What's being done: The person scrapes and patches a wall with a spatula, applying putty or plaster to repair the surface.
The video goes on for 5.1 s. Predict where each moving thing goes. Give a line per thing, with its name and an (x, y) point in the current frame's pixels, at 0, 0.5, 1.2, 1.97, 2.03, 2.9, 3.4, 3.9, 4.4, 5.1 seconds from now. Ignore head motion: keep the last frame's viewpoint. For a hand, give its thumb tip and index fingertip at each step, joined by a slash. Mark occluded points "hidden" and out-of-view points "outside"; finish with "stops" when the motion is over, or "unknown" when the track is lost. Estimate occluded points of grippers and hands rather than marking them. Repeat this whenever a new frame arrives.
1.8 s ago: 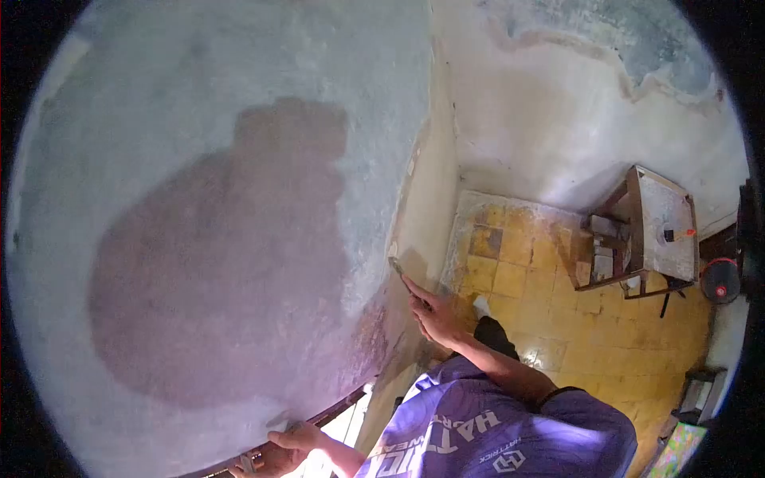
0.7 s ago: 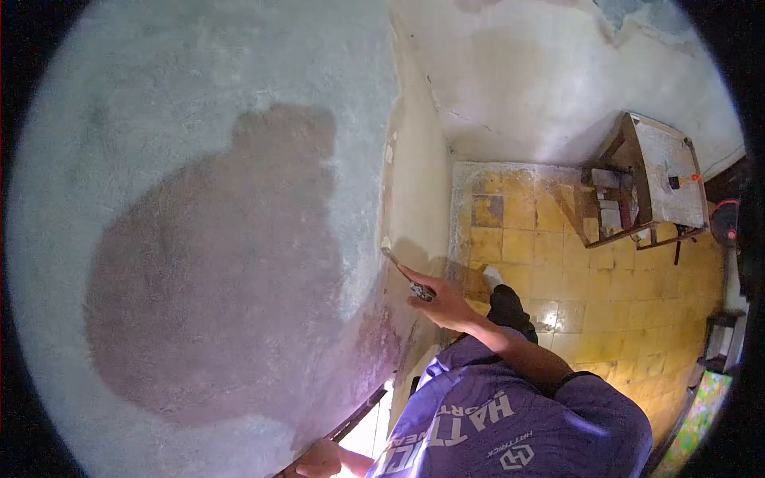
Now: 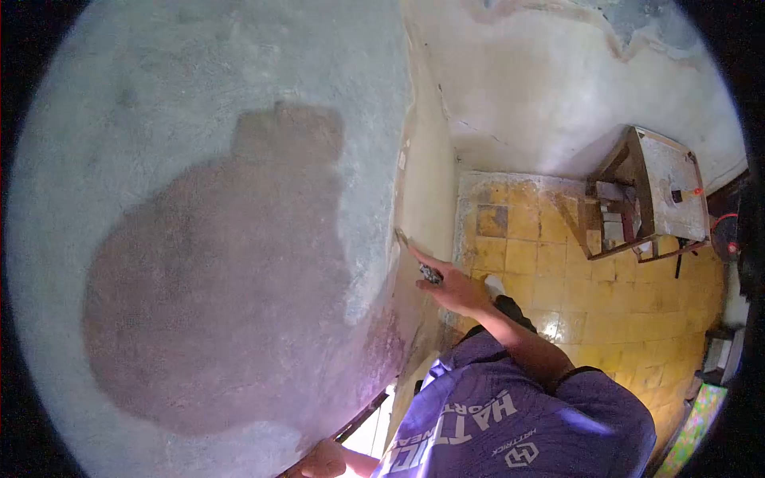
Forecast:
narrow putty knife with patterned handle: (417, 258) (418, 277) (415, 289) (413, 294) (416, 281) (415, 281) (420, 252) (423, 213) (459, 258) (499, 263)
left hand: (281, 460)/(260, 474) (284, 463)/(262, 477) (297, 469)/outside (297, 468)/outside (298, 468)/outside (294, 462)/outside (297, 469)/outside (296, 476)/outside outside outside
right hand: (420, 286)/(414, 249) (424, 302)/(413, 267) (418, 306)/(410, 274) (414, 298)/(405, 277) (415, 290)/(406, 267) (416, 290)/(409, 268) (424, 273)/(412, 231) (425, 239)/(418, 197) (469, 273)/(458, 256) (511, 271)/(507, 264)

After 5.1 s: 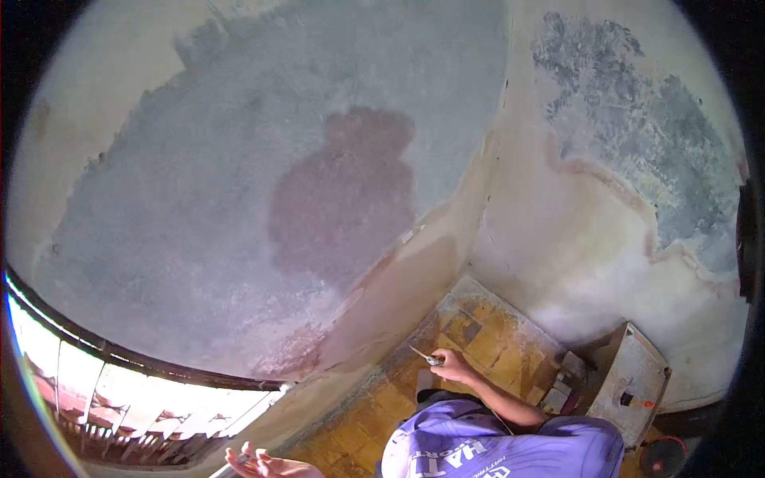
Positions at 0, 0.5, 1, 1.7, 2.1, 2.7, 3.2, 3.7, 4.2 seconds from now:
narrow putty knife with patterned handle: (427, 356) (505, 350) (530, 219) (516, 150) (503, 154) (504, 157) (512, 164) (511, 155) (513, 186)
wide metal scraper with gray handle: (235, 464) outside (294, 413) (349, 229) (352, 237) (361, 250) (376, 238) (379, 244) (368, 260)
left hand: (255, 467)/(241, 452) outside/(272, 474) (322, 359)/(274, 385) (365, 226)/(345, 210) (363, 233)/(346, 214) (370, 245)/(354, 226) (382, 235)/(368, 216) (384, 243)/(383, 221) (378, 250)/(368, 235)
right hand: (431, 367)/(433, 361) (506, 346)/(512, 340) (544, 205)/(533, 220) (550, 151)/(538, 153) (531, 146)/(518, 149) (533, 153)/(522, 156) (545, 159)/(532, 164) (548, 154)/(533, 156) (509, 188)/(507, 188)

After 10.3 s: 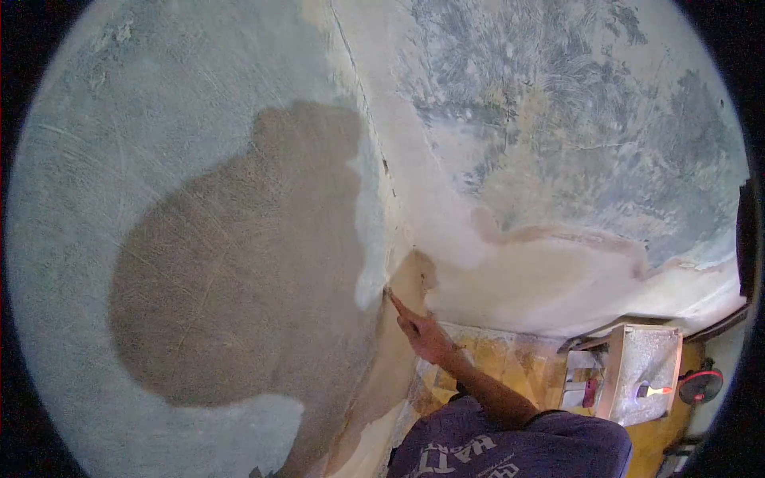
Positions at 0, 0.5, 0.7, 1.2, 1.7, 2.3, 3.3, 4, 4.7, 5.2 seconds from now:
narrow putty knife with patterned handle: hidden hidden (417, 274) (416, 287) (410, 301) (411, 307) (415, 287) (399, 369) (414, 298) (407, 312)
wide metal scraper with gray handle: hidden hidden hidden hidden hidden hidden outside outside (326, 461) (276, 477)

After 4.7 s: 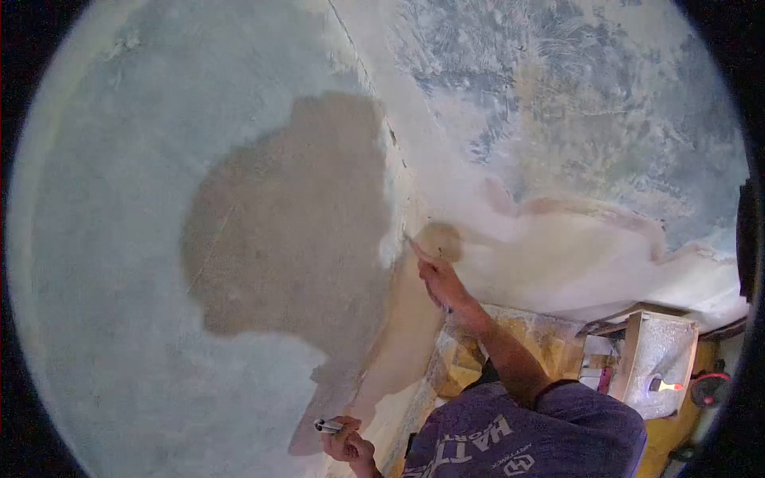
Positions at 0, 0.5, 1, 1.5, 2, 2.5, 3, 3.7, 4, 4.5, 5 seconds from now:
narrow putty knife with patterned handle: (426, 268) (418, 282) (406, 305) (415, 255) (414, 310) (415, 302) (415, 291) (420, 292) (419, 300) (421, 290) (419, 300)
wide metal scraper with gray handle: (329, 427) (278, 440) (279, 433) (281, 437) (280, 436) (283, 435) (286, 438) (290, 443) stops
left hand: (346, 433)/(353, 425) (301, 434)/(289, 425) (300, 434)/(298, 424) (304, 434)/(299, 426) (299, 434)/(299, 427) (304, 436)/(301, 425) (303, 436)/(306, 428) (303, 433)/(312, 432) (306, 434)/(314, 434) (309, 437)/(308, 431) (306, 436)/(314, 433)
right hand: (421, 281)/(414, 261) (415, 291)/(409, 266) (407, 312)/(402, 287) (415, 268)/(411, 242) (413, 315)/(405, 293) (412, 295)/(405, 271) (409, 289)/(405, 271) stops

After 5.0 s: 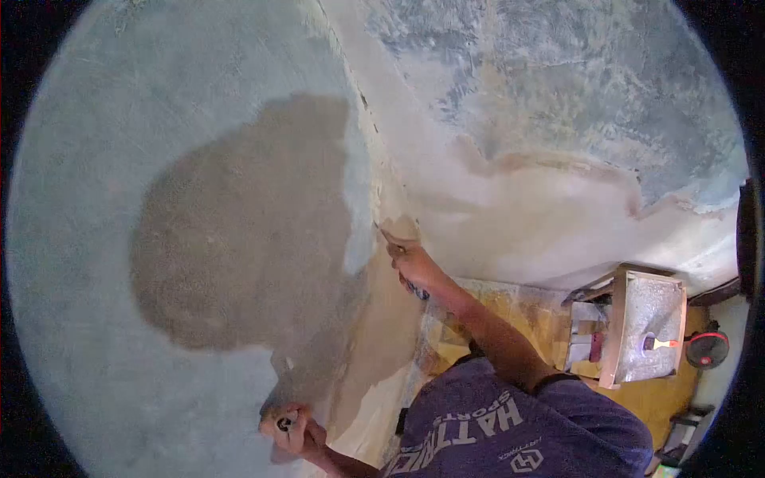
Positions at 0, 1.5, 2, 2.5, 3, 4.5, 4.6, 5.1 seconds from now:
narrow putty knife with patterned handle: (400, 261) (397, 258) (395, 269) (398, 255) (399, 253) (404, 227) (400, 240) (400, 211)
wide metal scraper with gray handle: (286, 421) (289, 420) (271, 453) (266, 455) (261, 455) (280, 430) (276, 422) (272, 406)
left hand: (298, 412)/(307, 408) (302, 419)/(310, 417) (285, 444)/(290, 434) (277, 447)/(287, 439) (275, 449)/(286, 440) (297, 428)/(302, 418) (296, 421)/(301, 413) (288, 402)/(292, 398)
right hand: (387, 251)/(384, 239) (385, 245)/(381, 232) (381, 256)/(378, 244) (387, 247)/(382, 248) (388, 245)/(382, 239) (395, 228)/(388, 223) (392, 221)/(385, 220) (391, 214)/(386, 188)

